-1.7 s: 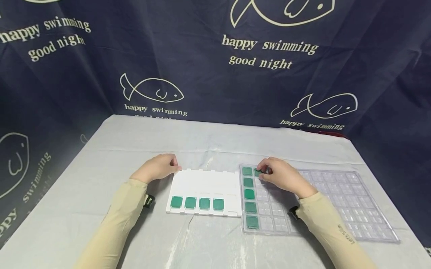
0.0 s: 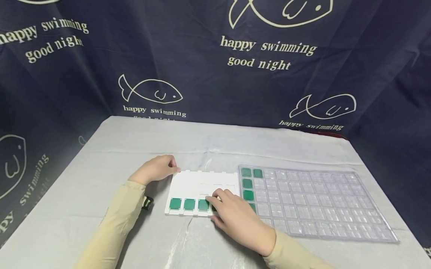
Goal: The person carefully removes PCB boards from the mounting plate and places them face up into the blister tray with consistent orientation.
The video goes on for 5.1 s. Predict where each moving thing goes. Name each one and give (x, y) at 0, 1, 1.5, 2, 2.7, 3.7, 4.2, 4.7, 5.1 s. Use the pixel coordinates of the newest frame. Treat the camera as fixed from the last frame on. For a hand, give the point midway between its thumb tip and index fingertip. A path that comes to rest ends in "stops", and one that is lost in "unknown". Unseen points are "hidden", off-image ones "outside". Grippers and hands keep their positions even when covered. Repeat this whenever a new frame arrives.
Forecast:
green square PCB board: (203, 205) (206, 207) (217, 192) (240, 171) (258, 169) (257, 172) stops
right hand: (212, 208) (218, 211) (228, 203) (243, 175) (259, 171) (259, 175) stops

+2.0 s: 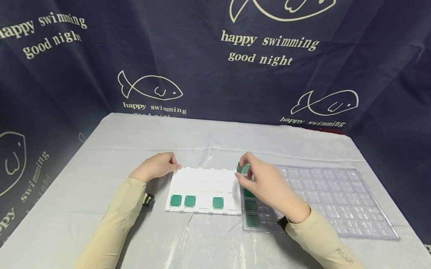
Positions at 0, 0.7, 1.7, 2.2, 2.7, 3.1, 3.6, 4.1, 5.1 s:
green square PCB board: (240, 169) (258, 166) (258, 170) (258, 170) (258, 170) (258, 170) (257, 165) stops
right hand: (243, 173) (260, 168) (260, 172) (260, 172) (260, 173) (260, 172) (260, 166) stops

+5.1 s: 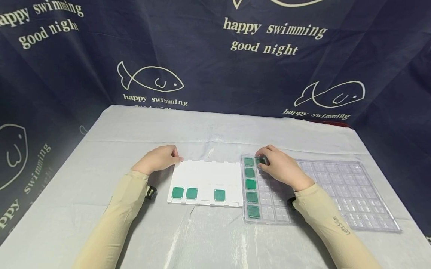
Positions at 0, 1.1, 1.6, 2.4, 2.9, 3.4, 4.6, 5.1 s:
right hand: (262, 162) (260, 160) (260, 160) (257, 158) (238, 179) (225, 189) (226, 198) (224, 197)

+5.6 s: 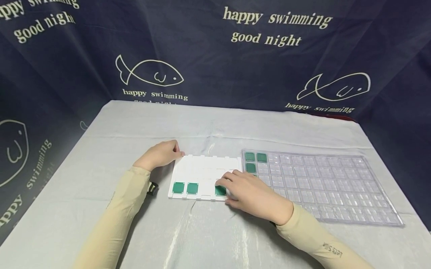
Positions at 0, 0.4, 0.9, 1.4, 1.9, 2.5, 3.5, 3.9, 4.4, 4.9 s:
right hand: (227, 194) (226, 193) (225, 192) (227, 188) (228, 187) (228, 187) (226, 188) (225, 188) (227, 187) (227, 185)

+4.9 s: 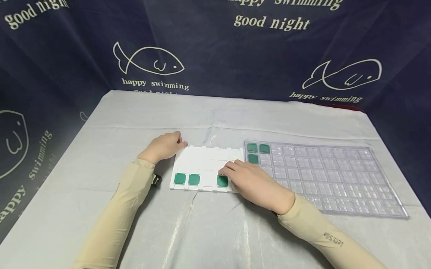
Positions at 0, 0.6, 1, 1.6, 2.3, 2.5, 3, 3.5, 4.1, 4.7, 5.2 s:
green square PCB board: (223, 181) (223, 181) (223, 181) (224, 180) (256, 158) (263, 154) (266, 160) (267, 161) stops
right hand: (229, 178) (233, 176) (229, 179) (226, 182) (256, 159) (268, 157) (272, 161) (274, 163) (275, 165) (233, 158) (195, 185)

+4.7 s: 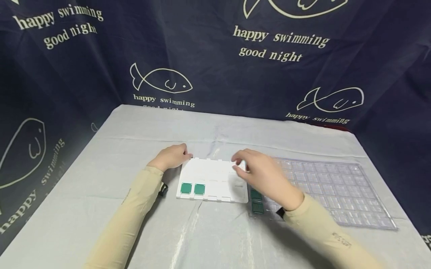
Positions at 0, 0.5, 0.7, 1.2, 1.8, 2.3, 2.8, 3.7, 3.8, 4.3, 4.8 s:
green square PCB board: (199, 189) (199, 189) (199, 189) (199, 189) (201, 190) (203, 192) (219, 183) (268, 181) stops
right hand: (237, 166) (202, 191) (202, 192) (200, 191) (203, 191) (209, 193) (222, 185) (274, 182) stops

